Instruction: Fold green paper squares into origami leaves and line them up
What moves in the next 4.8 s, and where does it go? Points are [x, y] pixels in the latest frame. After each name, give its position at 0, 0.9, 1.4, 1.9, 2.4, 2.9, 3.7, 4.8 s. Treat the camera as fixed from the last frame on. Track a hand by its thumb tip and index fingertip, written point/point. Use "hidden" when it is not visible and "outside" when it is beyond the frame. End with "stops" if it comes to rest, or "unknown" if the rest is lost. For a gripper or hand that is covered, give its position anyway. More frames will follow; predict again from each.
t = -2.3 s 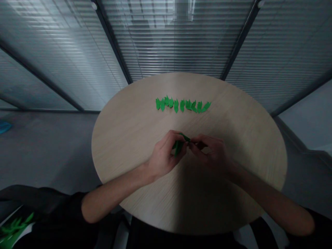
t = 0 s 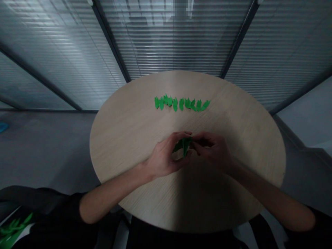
folded green origami paper: [185, 144] [185, 144] [186, 144] [189, 144] [190, 145] [186, 139] [188, 139] [192, 137]
left hand: [188, 154]/[190, 138] [187, 154]/[191, 137] [189, 153]/[192, 138] [190, 157]/[193, 137] [191, 158]/[195, 137] [181, 145]/[189, 130] [183, 140]/[181, 137] [183, 140]/[179, 133]
right hand: [189, 144]/[189, 143] [188, 144]/[190, 144] [189, 143]/[187, 143] [191, 144]/[189, 143] [190, 144]/[188, 143] [192, 136]/[188, 145] [188, 143]/[192, 139] [189, 141]/[191, 141]

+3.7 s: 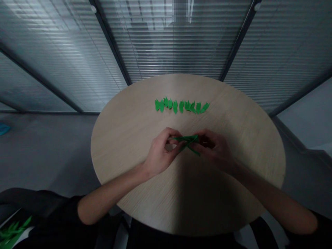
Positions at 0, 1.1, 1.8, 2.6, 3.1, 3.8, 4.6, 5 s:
folded green origami paper: [188, 141] [192, 139] [191, 143] [192, 143] [191, 147] [191, 150] stops
left hand: [183, 142]/[181, 139] [183, 142]/[180, 135] [182, 141]/[183, 140] [181, 142]/[178, 138] [185, 143]/[184, 138] [189, 143]/[187, 143] stops
right hand: [188, 145]/[192, 141] [189, 143]/[191, 142] [189, 147]/[189, 142] [191, 145]/[193, 136] [192, 146]/[192, 146] [191, 147]/[194, 149] stops

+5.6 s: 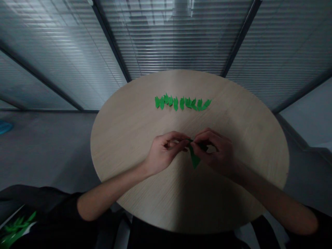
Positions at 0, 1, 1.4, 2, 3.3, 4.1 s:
folded green origami paper: [195, 150] [197, 144] [198, 146] [199, 148] [195, 144] [192, 142]
left hand: [190, 143]/[189, 141] [182, 143]/[185, 141] [182, 146]/[186, 144] [183, 147]/[186, 146] [182, 140]/[182, 140] [182, 137]/[181, 138]

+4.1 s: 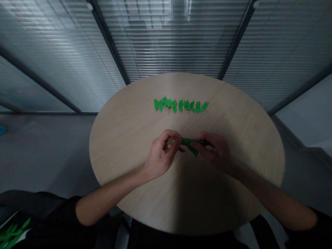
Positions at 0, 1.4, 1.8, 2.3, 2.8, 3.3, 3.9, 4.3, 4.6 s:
left hand: [181, 139]/[180, 140] [186, 148]/[182, 136] [185, 144]/[184, 144] [185, 144]/[183, 144] [181, 140]/[179, 133] [183, 147]/[189, 142] [188, 151]/[189, 140] [186, 149]/[190, 142] [185, 149]/[190, 144]
right hand: [190, 144]/[193, 149] [190, 145]/[186, 142] [189, 146]/[188, 147] [190, 142]/[189, 147] [191, 138]/[189, 139] [193, 136]/[189, 132] [195, 134]/[188, 133] [194, 135]/[189, 134] [193, 138]/[188, 138]

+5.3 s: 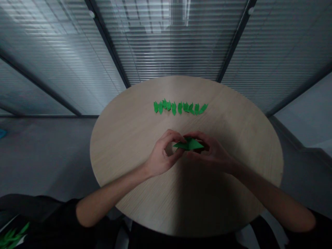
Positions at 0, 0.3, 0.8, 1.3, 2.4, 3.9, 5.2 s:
left hand: [183, 148]/[186, 144] [184, 146]/[185, 143] [179, 142]/[180, 144] [182, 151]/[186, 150] [178, 142]/[177, 141] [182, 147]/[184, 145] [181, 144]/[182, 144]
right hand: [186, 153]/[184, 139] [186, 150]/[184, 140] [190, 147]/[188, 133] [190, 141]/[190, 137] [189, 145]/[189, 133] [192, 147]/[187, 145] [193, 145]/[188, 143]

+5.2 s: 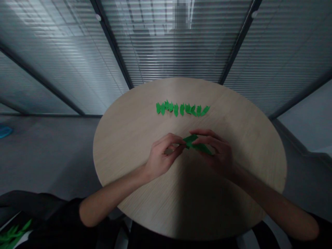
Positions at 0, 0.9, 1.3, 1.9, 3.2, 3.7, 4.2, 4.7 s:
folded green origami paper: [196, 144] [199, 144] [199, 145] [200, 144] [199, 145] [202, 147] stops
left hand: [183, 146]/[184, 146] [186, 151]/[184, 149] [186, 150]/[183, 147] [189, 148]/[180, 144] [193, 149]/[194, 147] [192, 150]/[196, 148] [193, 150]/[193, 146] [191, 148]/[190, 146]
right hand: [195, 147]/[191, 145] [193, 145]/[193, 145] [194, 145]/[195, 146] [196, 146]/[196, 146] stops

